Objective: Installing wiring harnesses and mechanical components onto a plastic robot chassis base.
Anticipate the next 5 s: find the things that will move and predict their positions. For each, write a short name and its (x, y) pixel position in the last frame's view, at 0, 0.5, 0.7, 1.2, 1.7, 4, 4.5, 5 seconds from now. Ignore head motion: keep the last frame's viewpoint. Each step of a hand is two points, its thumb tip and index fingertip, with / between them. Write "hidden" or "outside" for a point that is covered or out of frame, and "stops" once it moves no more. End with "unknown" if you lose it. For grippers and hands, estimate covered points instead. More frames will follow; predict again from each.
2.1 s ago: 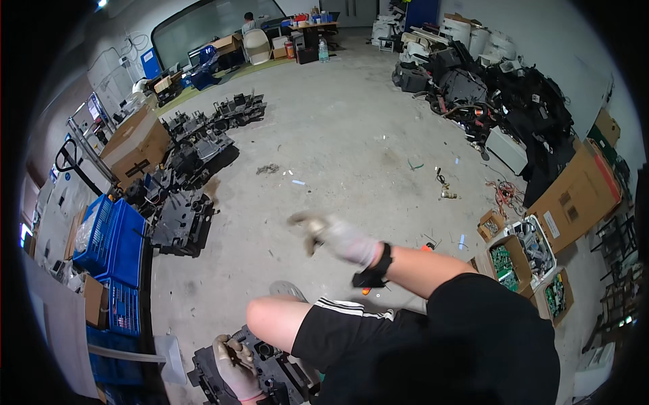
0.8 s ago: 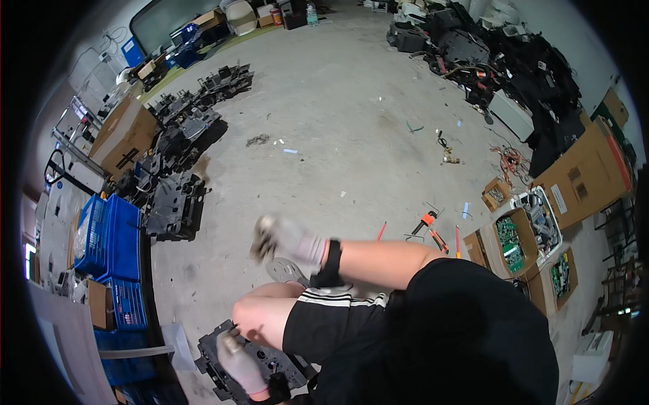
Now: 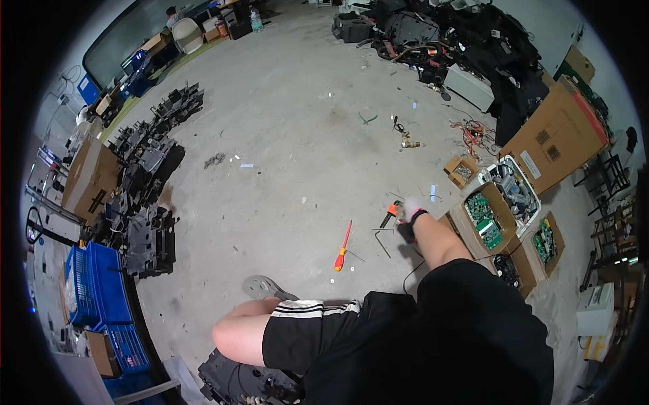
gray robot chassis base: (246, 383) (237, 381) (246, 390) (248, 389) (249, 390) (245, 393) (246, 395) (245, 401)
left hand: (236, 400)/(240, 397) (261, 403)/(264, 398) (284, 403)/(285, 399) (303, 381)/(311, 378) (300, 383)/(311, 382) (290, 382)/(292, 382) (288, 377)/(290, 377) (283, 379)/(288, 378)
right hand: (400, 200)/(401, 202) (240, 202)/(242, 204) (134, 235)/(138, 233) (224, 370)/(221, 360) (232, 354)/(230, 347) (255, 366)/(252, 360) unknown

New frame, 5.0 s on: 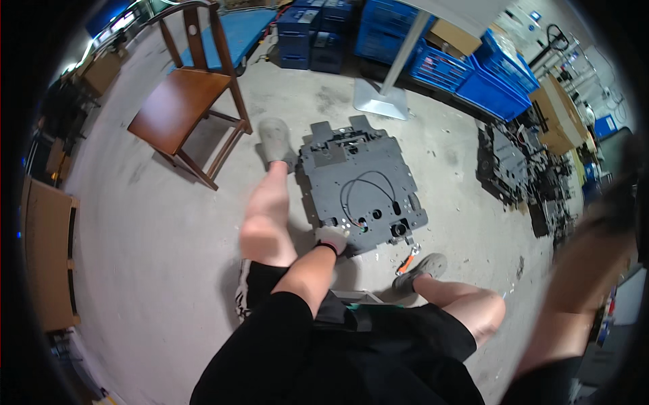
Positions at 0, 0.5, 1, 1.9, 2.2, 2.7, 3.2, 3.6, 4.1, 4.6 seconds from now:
black hex key: hidden hidden (345, 249) (341, 242) (339, 240) (341, 239) (336, 237) (333, 237) (336, 238) (337, 233)
left hand: (347, 232)/(340, 231) (344, 238)/(339, 241) (343, 235)/(335, 238) (344, 275)/(340, 269) (351, 256)/(343, 259) (346, 257)/(339, 254) (327, 246)/(328, 243) (321, 242)/(319, 243) (331, 246)/(329, 248) (327, 243)/(322, 252)
right hand: (513, 65)/(497, 66) (348, 238)/(352, 244) (344, 244)/(345, 248) (339, 246)/(344, 244) (340, 239)/(343, 238) (343, 233)/(347, 234) (339, 229)/(343, 233) (335, 228)/(335, 237) (340, 228)/(343, 233) (330, 239)/(345, 231)

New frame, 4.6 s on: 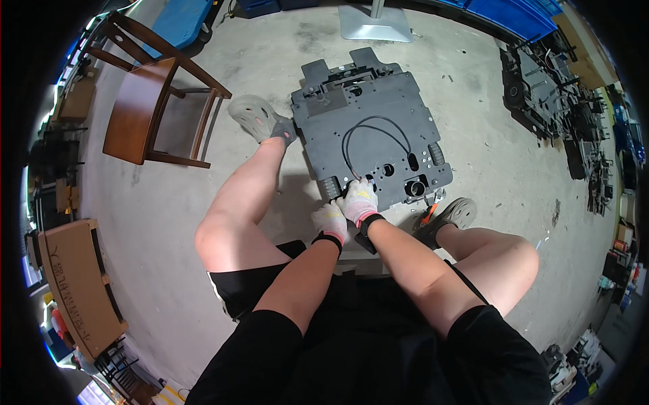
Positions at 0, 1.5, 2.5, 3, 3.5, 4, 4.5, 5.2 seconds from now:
left hand: (336, 203)/(333, 212) (359, 206)/(357, 214) (354, 219)/(353, 220) (337, 204)/(339, 204) (331, 198)/(334, 199) (330, 201)/(331, 202) (329, 202)/(332, 200) (339, 198)/(338, 195)
right hand: (337, 200)/(354, 187) (355, 215)/(359, 188) (346, 192)/(353, 192) (343, 190)/(348, 193) (344, 185)/(348, 190) (340, 189)/(344, 194) stops

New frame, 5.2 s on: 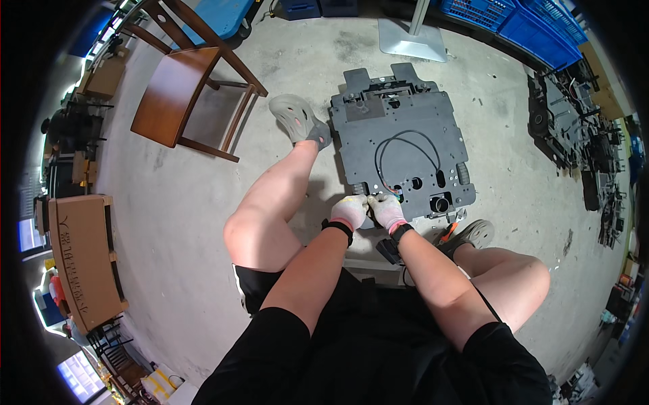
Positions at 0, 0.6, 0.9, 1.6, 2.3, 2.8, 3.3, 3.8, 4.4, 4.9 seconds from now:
black hex key: (368, 204) (393, 208) (394, 210) (394, 210) (385, 209) (383, 208) (381, 206) (380, 206) (372, 211) (383, 195)
left hand: (365, 206)/(364, 204) (358, 193)/(356, 193) (362, 194)/(358, 192) (361, 192)/(356, 192) (369, 197)/(361, 202) (372, 194)/(375, 209) (372, 210)/(363, 212) (375, 194)/(370, 200) (368, 196)/(357, 206) (372, 210)/(361, 212)
right hand: (369, 197)/(370, 206) (397, 198)/(396, 205) (397, 203)/(397, 207) (396, 204)/(398, 206) (380, 230)/(389, 209) (389, 221)/(388, 207) (377, 226)/(386, 209) (377, 225)/(386, 207) (380, 218)/(381, 208) (401, 206)/(404, 192)

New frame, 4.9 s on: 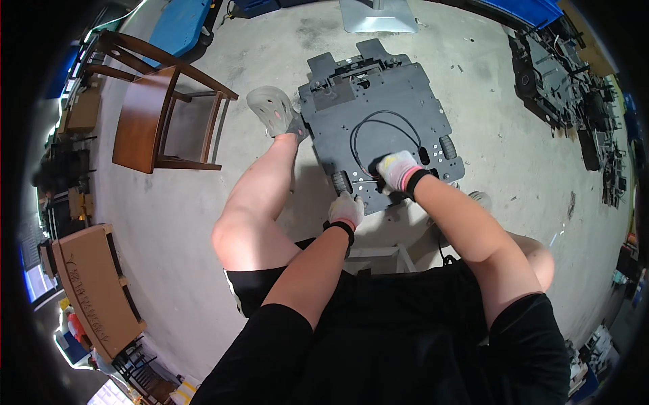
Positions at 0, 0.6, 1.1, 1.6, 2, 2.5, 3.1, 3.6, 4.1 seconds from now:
black hex key: (367, 181) (349, 173) (357, 170) (360, 162) (337, 175) (341, 167) (344, 176) (348, 185) (352, 193)
looped black wiring harness: (380, 116) (380, 116) (380, 116) (403, 112) (368, 134) (445, 93) (429, 99) stops
left hand: (358, 198)/(348, 201) (361, 200)/(352, 202) (361, 199)/(353, 200) (362, 200)/(354, 201) (369, 204)/(359, 198) (365, 204)/(354, 199) (367, 207)/(352, 203) (365, 213)/(358, 206) (349, 203)/(356, 207)
right hand: (386, 191)/(388, 175) (352, 157)/(358, 150) (353, 141)/(362, 143) (390, 121)/(394, 139) (329, 160)/(338, 160) (476, 89)/(454, 88) (315, 174)/(329, 155) (325, 209)/(331, 203) (352, 213)/(358, 210)

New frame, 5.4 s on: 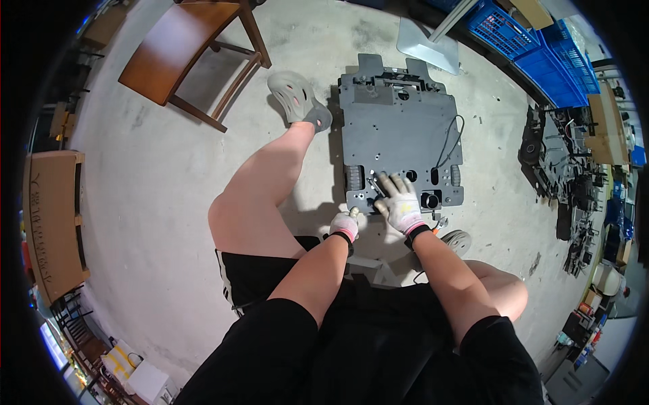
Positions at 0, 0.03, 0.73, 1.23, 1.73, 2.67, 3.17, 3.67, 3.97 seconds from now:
black hex key: (377, 187) (380, 187) (375, 183) (372, 181) (380, 189) (373, 172) (384, 186) stops
left hand: (356, 207)/(356, 221) (355, 207)/(355, 221) (352, 223)/(349, 224) (356, 209)/(350, 222) stops
right hand: (380, 207)/(385, 204) (384, 201)/(388, 199) (342, 203)/(348, 199) (378, 150)/(384, 150) (386, 205)/(390, 200) (387, 157)/(396, 152) (396, 202)/(401, 196) (340, 198)/(347, 197) (394, 197)/(401, 191)

